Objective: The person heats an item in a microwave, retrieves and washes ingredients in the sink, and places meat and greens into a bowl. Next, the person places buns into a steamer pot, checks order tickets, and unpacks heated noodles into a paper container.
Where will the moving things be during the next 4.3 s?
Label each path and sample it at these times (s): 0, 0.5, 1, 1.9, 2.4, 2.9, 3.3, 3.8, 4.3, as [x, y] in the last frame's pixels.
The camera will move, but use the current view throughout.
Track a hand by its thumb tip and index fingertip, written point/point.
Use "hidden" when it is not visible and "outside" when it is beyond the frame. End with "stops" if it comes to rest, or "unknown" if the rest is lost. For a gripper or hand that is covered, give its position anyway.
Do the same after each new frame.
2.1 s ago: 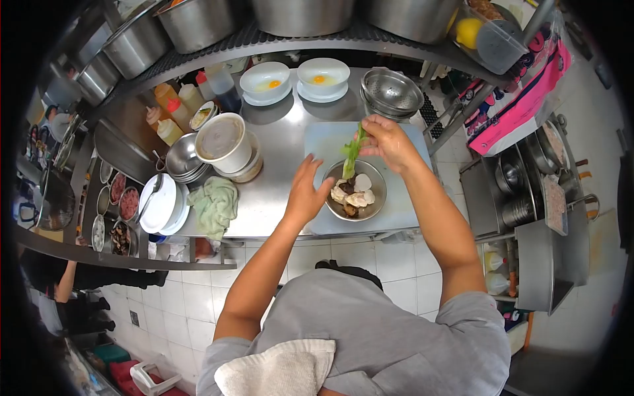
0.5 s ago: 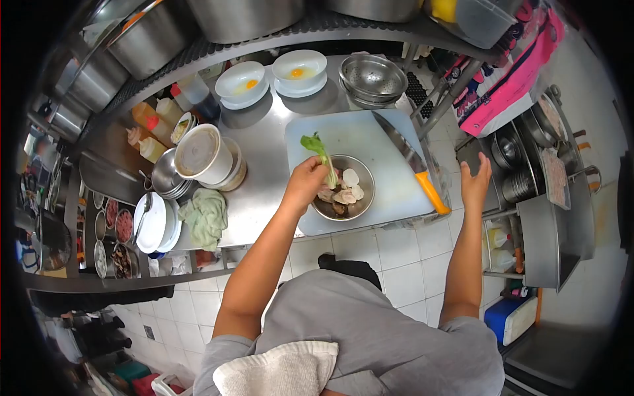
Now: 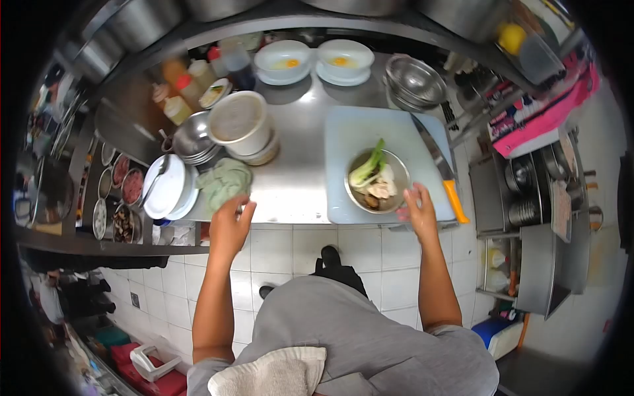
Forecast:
left hand: [253, 201]/[247, 197] [142, 323]/[145, 322] [54, 277]/[55, 271] unknown
right hand: [405, 193]/[413, 183] [378, 154]/[377, 150] [441, 205]/[445, 196] unknown

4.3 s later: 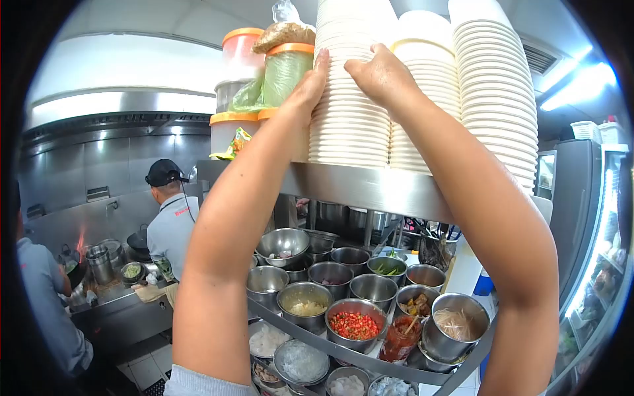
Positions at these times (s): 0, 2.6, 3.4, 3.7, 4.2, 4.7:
white paper container: hidden hidden [571, 174] [564, 224] [521, 309] [432, 280]
tall stack of white paper containers: [352, 87] [357, 99] [356, 101] [346, 102] hidden hidden
left hand: [327, 45]/[333, 66] outside [380, 49]/[331, 45] [346, 83]/[331, 60] [274, 268]/[250, 247] outside

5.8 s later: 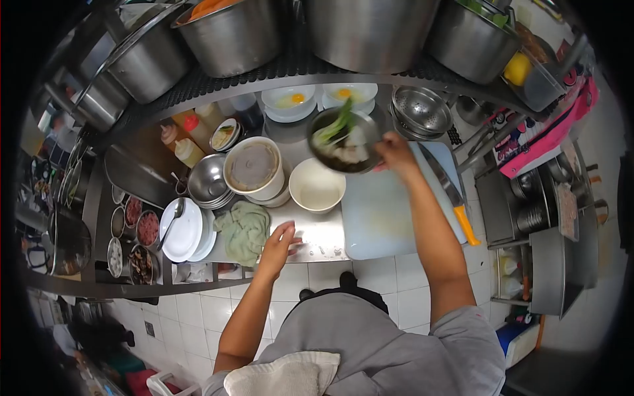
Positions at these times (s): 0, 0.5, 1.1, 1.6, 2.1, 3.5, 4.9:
bok choy stalk: [336, 127] [309, 162] [305, 125] [305, 129] [305, 129] [372, 119] [388, 134]
small steel bowl of sliced ingredients: [344, 141] [322, 171] [312, 133] [314, 137] [314, 137] [367, 127] [382, 141]
white paper container: [317, 185] [317, 185] [318, 155] [319, 159] [319, 159] [362, 148] [378, 163]
light green cloth: [244, 231] [244, 231] [244, 231] [246, 221] [318, 225] [424, 254] [277, 232]
left hand: [293, 225]/[297, 223] [291, 275]/[297, 273] [296, 301]/[295, 299] [253, 237]/[245, 227] [328, 186]/[318, 177] [353, 137]/[342, 132] [247, 325]/[250, 323]
right hand: [374, 141]/[379, 142] [345, 164]/[345, 160] [339, 121]/[340, 123] [344, 221]/[337, 221] [309, 239]/[310, 218] [429, 264]/[428, 248] [266, 249]/[264, 231]

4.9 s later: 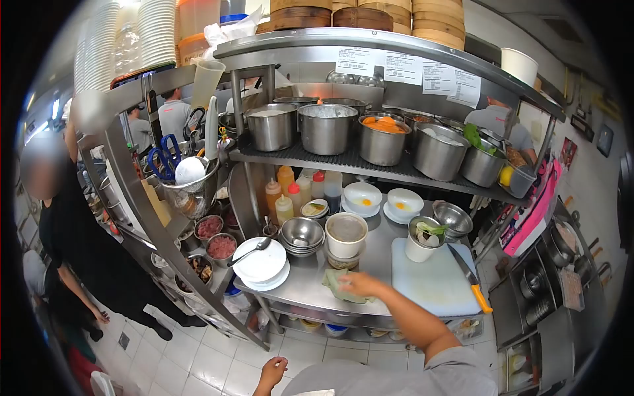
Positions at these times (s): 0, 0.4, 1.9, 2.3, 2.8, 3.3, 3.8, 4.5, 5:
dark brown bamboo steamer basket: [363, 19] [363, 19] hidden [494, 243] [421, 292] stops
right hand: [341, 287]/[340, 277] [346, 255]/[339, 241] unknown

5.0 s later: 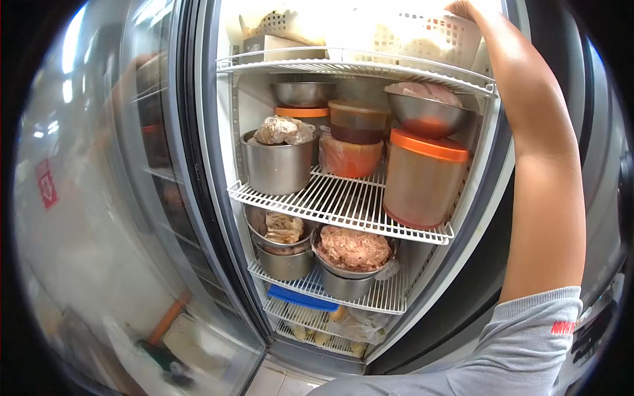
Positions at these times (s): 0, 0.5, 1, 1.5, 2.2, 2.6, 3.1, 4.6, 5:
glass refrigerator door: [114, 208] [114, 208] [195, 317] outside hidden hidden hidden hidden hidden
clear plastic bag: hidden [478, 67] [497, 383] hidden hidden hidden hidden hidden hidden
round white bun: hidden [458, 52] [505, 364] hidden hidden hidden hidden hidden hidden
round white bun: hidden [490, 83] [477, 385] hidden hidden hidden hidden hidden hidden
left hand: [227, 383]/[228, 383] outside outside unknown
right hand: [441, 11]/outside [491, 76]/[515, 43] [495, 389]/[513, 366] unknown

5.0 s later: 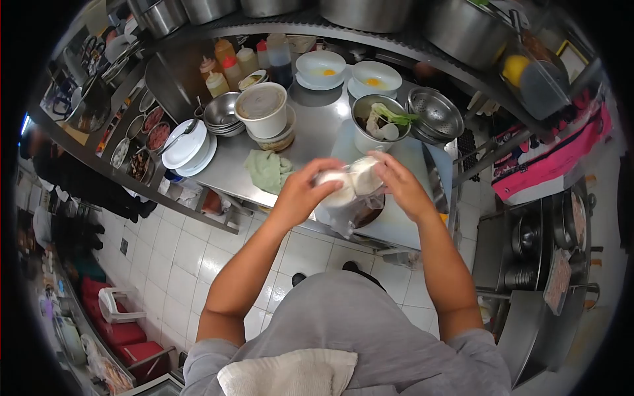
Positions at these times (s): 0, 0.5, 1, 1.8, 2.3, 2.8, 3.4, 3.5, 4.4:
dark brown bamboo steamer basket: [368, 208] [368, 208] [368, 208] [368, 208] [368, 208] [368, 208] [368, 208] [368, 208] [517, 292]
clear plastic bag: [349, 193] [358, 174] [364, 171] [354, 178] [323, 185] hidden hidden hidden [527, 285]
round white bun: [366, 174] [372, 176] [379, 179] [370, 180] [366, 180] [377, 169] [360, 180] [360, 182] [527, 286]
round white bun: [335, 187] [347, 176] [349, 176] [346, 192] [351, 199] [348, 203] [353, 202] [352, 203] [520, 303]
left hand: [337, 181]/[334, 156] [331, 162]/[336, 160] [332, 152]/[338, 152] [330, 149]/[335, 151] [296, 132]/[303, 133] [348, 218]/[341, 191] [353, 214]/[341, 196] [344, 210]/[333, 195] [552, 243]/[543, 244]
right hand: [379, 163]/[375, 153] [386, 166]/[381, 162] [397, 168]/[396, 166] [394, 158]/[391, 160] [393, 172]/[389, 157] [374, 183]/[377, 156] [364, 187]/[375, 174] [372, 198]/[381, 185] [513, 319]/[522, 313]

